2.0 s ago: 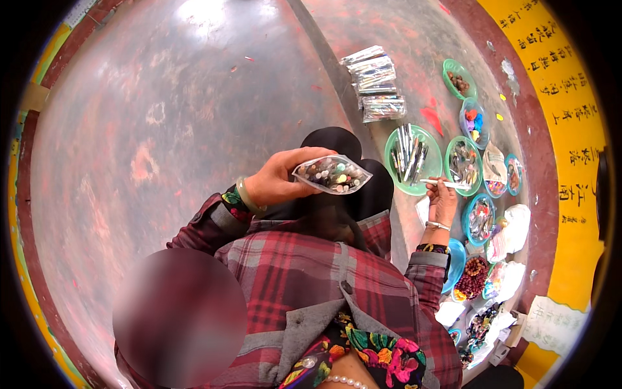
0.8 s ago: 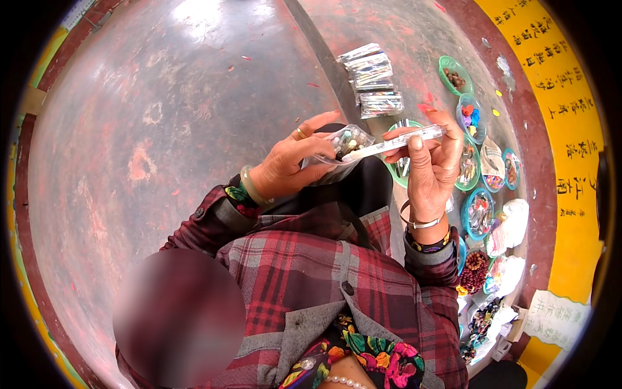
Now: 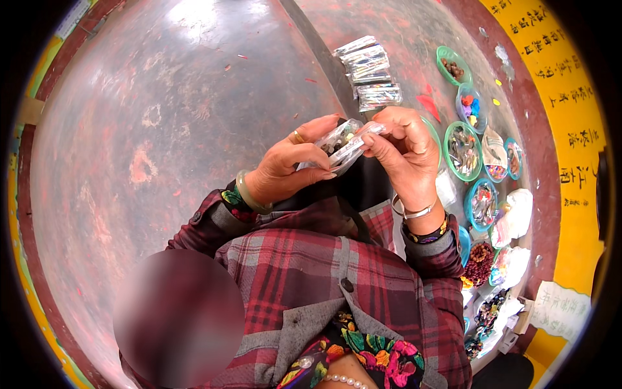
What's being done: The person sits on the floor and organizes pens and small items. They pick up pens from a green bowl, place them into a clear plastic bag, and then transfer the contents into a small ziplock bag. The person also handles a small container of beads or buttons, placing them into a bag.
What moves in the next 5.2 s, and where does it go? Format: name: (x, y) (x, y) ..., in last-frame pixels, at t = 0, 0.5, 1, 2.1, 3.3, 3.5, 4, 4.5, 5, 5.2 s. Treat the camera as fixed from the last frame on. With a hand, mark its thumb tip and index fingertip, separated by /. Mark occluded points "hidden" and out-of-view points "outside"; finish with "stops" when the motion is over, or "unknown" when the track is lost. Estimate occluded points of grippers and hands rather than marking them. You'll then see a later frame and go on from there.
clear plastic bag of pens: (336, 144) (334, 144) (333, 143) (330, 157) (327, 157) (321, 156) (332, 168) (342, 152) (349, 157) (350, 158)
white pen: (354, 145) (338, 155) hidden hidden hidden hidden hidden hidden hidden hidden
tan pen with white cap: hidden hidden hidden hidden hidden hidden hidden hidden (424, 158) (443, 155)
left hand: (328, 177)/(328, 171) (325, 174)/(326, 168) (324, 169)/(321, 161) (322, 182)/(323, 142) (322, 175)/(323, 139) (316, 176)/(317, 141) (322, 183)/(327, 147) (324, 170)/(332, 155) (330, 175)/(331, 171) (333, 178)/(334, 175)
right hand: (365, 139)/(375, 121) (340, 152)/(348, 142) (327, 163)/(330, 155) (335, 177)/(334, 154) (338, 177)/(336, 153) (385, 154)/(380, 143) (404, 157)/(406, 160) (404, 158)/(405, 160) (432, 166)/(432, 165) (466, 167)/(461, 161)

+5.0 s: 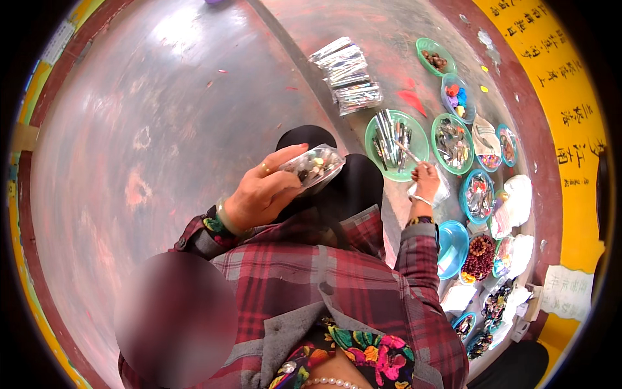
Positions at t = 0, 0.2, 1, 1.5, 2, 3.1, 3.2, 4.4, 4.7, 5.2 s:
clear plastic bag of pens: (315, 167) (316, 169) (308, 174) (303, 170) (294, 168) (295, 173) (294, 175) (291, 190) stops
tan pen with white cap: (411, 156) (426, 152) (321, 175) (310, 170) (288, 179) hidden hidden hidden hidden hidden
left hand: (298, 187)/(297, 184) (300, 190)/(300, 188) (283, 196)/(291, 195) (281, 193)/(283, 186) (278, 191)/(280, 183) (292, 204)/(283, 140) (296, 205)/(291, 147) (293, 205)/(291, 175) (301, 207)/(300, 173) (296, 205)/(294, 173)
right hand: (420, 163)/(419, 162) (451, 161)/(446, 155) (341, 176)/(341, 155) (321, 170)/(331, 149) (293, 179)/(293, 166) (303, 190)/(301, 160) (300, 191)/(299, 163) (399, 158)/(399, 161) (399, 159)/(399, 164) (420, 148)/(420, 145)

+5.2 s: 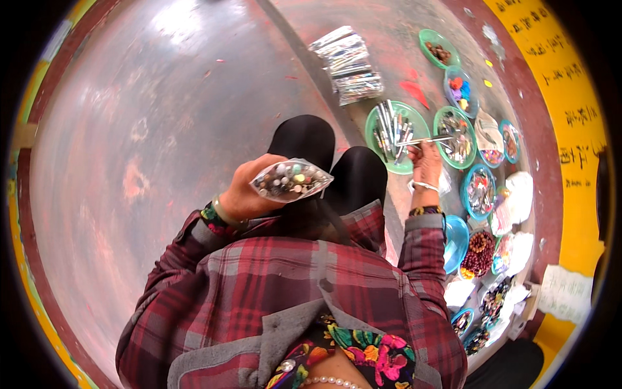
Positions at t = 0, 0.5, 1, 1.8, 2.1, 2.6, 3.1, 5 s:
olive pen with dark cap: (425, 141) (361, 184) (308, 188) (296, 193) (290, 191) (283, 192) hidden hidden
right hand: (422, 141)/(421, 138) (363, 191)/(366, 172) (308, 199)/(304, 186) (305, 197)/(303, 184) (302, 197)/(299, 186) (295, 199)/(290, 190) (296, 207)/(283, 190) (410, 149)/(410, 136)

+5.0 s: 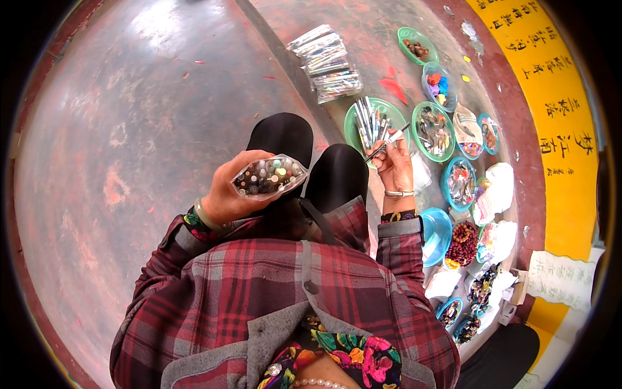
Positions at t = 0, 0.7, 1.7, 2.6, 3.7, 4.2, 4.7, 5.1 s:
black pen with dots and red-white stripes: (387, 143) (381, 153) (369, 151) (374, 155) (379, 153) (383, 150) (341, 172) (316, 177)
right hand: (391, 144)/(390, 131) (394, 147)/(398, 118) (392, 140)/(390, 131) (368, 159)/(377, 148) (396, 145)/(395, 136) (419, 147)/(425, 140) (381, 166)/(398, 150) (349, 169)/(364, 151)

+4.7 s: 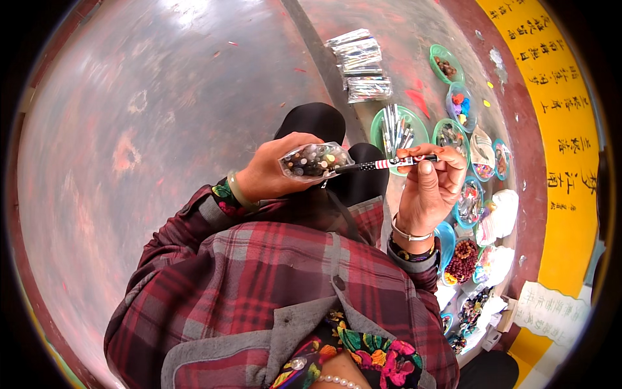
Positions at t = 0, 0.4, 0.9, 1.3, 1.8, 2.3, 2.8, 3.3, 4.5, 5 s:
clear plastic bag of pens: (316, 161) (316, 163) (315, 165) (315, 159) (311, 157) (311, 153) (299, 156) (303, 156) (311, 163) (318, 162)
black pen with dots and red-white stripes: (387, 163) (368, 163) (353, 167) (346, 174) (324, 165) hidden hidden hidden hidden hidden
left hand: (315, 179)/(319, 144) (316, 188)/(322, 145) (316, 185)/(320, 145) (315, 185)/(318, 143) (313, 185)/(317, 140) (311, 180)/(314, 136) (309, 177)/(309, 135) (308, 173)/(311, 138) (311, 180)/(318, 143) (317, 180)/(325, 146)
right hand: (424, 163)/(440, 152) (400, 159)/(416, 146) (376, 170)/(389, 153) (360, 180)/(374, 175) (328, 172)/(330, 158) (323, 181)/(324, 161) (307, 182)/(312, 167) (370, 148)/(373, 132) (404, 150)/(404, 149) (424, 132)/(412, 131)

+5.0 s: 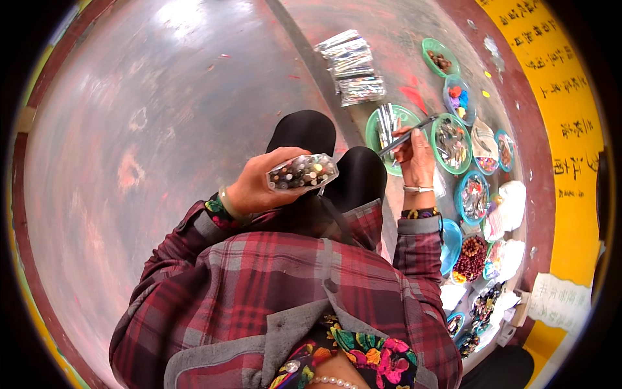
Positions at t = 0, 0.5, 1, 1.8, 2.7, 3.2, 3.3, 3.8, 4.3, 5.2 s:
clear plastic bag of pens: (302, 172) (298, 172) (298, 169) (298, 169) (295, 167) (295, 166) (295, 165) (288, 162) (285, 152) (289, 159)
black pen: (406, 136) (372, 169) (335, 177) (306, 176) (296, 176) hidden hidden hidden hidden hidden
left hand: (303, 190)/(308, 155) (302, 193)/(304, 154) (301, 198)/(303, 150) (299, 197)/(302, 150) (297, 196)/(300, 145) (297, 196)/(297, 145) (299, 192)/(298, 145) (297, 185)/(296, 143) (288, 175)/(284, 133) (292, 182)/(293, 140)
right hand: (414, 129)/(403, 129) (374, 177)/(374, 155) (329, 187)/(330, 170) (308, 181)/(314, 151) (304, 187)/(301, 175) (306, 197)/(299, 179) (304, 197)/(299, 178) (304, 196)/(302, 175) (401, 152)/(408, 152) (398, 150)/(399, 152)

